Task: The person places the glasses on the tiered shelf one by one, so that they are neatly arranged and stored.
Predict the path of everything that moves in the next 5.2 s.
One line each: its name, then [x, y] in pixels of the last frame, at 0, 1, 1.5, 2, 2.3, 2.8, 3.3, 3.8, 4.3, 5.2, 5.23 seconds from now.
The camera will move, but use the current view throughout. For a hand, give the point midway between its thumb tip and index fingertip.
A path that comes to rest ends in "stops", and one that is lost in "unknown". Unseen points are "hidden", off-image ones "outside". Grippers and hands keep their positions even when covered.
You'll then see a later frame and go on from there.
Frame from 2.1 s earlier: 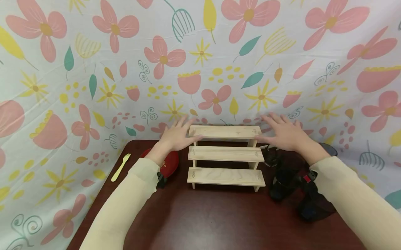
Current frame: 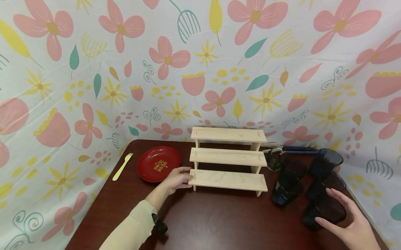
smoky blue drinking glass: [323, 214] [324, 214] [332, 207] [336, 181] [320, 161] [284, 139] [246, 125] [222, 120] [210, 120] stops
right hand: [330, 203] [324, 209] [334, 200] [338, 177] [323, 159] [288, 136] [252, 122] [230, 118] [218, 117] [237, 120] [239, 121]

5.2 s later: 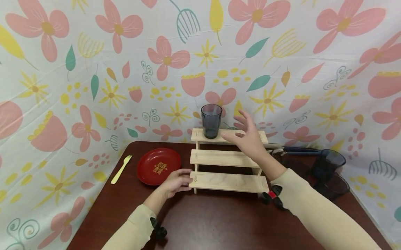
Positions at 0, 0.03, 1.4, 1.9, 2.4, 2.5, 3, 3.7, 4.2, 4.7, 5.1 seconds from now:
smoky blue drinking glass: [288, 195] [288, 195] [288, 195] [288, 195] [292, 193] [292, 193] [292, 193] [294, 194] [299, 188] [299, 174] [289, 152]
right hand: [238, 121] [240, 122] [298, 178] [302, 182] [298, 188] [296, 189] [295, 192] [297, 192] [302, 185] [302, 173] [294, 152]

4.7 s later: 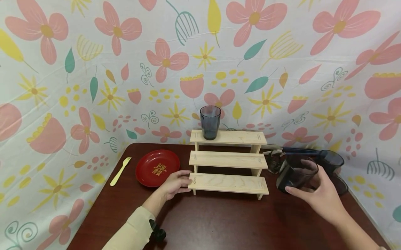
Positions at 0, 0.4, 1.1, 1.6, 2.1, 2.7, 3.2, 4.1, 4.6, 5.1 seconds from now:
smoky blue drinking glass: [296, 174] [288, 152] [262, 130] [254, 125] stops
smoky gray drinking glass: [339, 185] [339, 185] [339, 185] [339, 185] [339, 185] [339, 185] [339, 185] [329, 190] stops
right hand: [300, 173] [292, 152] [268, 129] [260, 123] [259, 123] [282, 129] [320, 156] [340, 183] [328, 187] [330, 187]

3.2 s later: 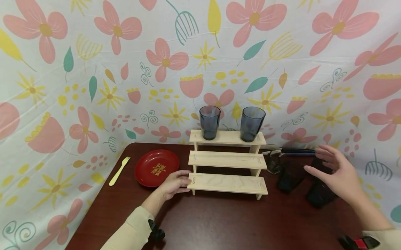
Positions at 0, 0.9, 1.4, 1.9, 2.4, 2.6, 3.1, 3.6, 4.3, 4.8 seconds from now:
smoky gray drinking glass: [321, 194] [326, 191] [326, 190] [328, 191] [335, 184] [338, 178] [332, 164] [304, 156] [257, 152] [233, 148]
right hand: [319, 156] [338, 183] [327, 187] [329, 187] [338, 179] [343, 173] [336, 160] [311, 153] [264, 149] [240, 146]

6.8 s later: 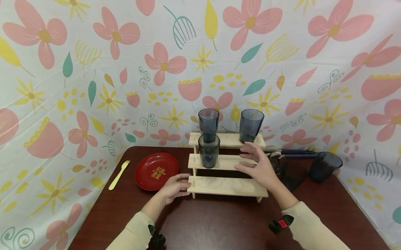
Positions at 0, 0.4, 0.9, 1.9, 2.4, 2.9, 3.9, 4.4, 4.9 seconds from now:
smoky gray drinking glass: [293, 177] [293, 177] [293, 177] [292, 178] [293, 178] [294, 173] [280, 154] [260, 153] [253, 152]
right hand: [248, 153] [279, 154] [305, 161] [294, 179] [294, 183] [296, 180] [283, 156] [264, 155] [259, 155]

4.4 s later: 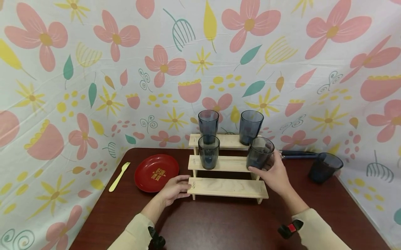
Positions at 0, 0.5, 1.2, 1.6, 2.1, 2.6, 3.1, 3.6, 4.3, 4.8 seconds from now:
smoky blue drinking glass: [325, 168] [325, 168] [325, 168] [325, 168] [325, 168] [325, 168] [327, 166] [327, 167] [324, 166] [310, 167]
right hand: [264, 156] [259, 156] [264, 156] [291, 158] [330, 160] [337, 160] [336, 163] [334, 164] [330, 162] [316, 163]

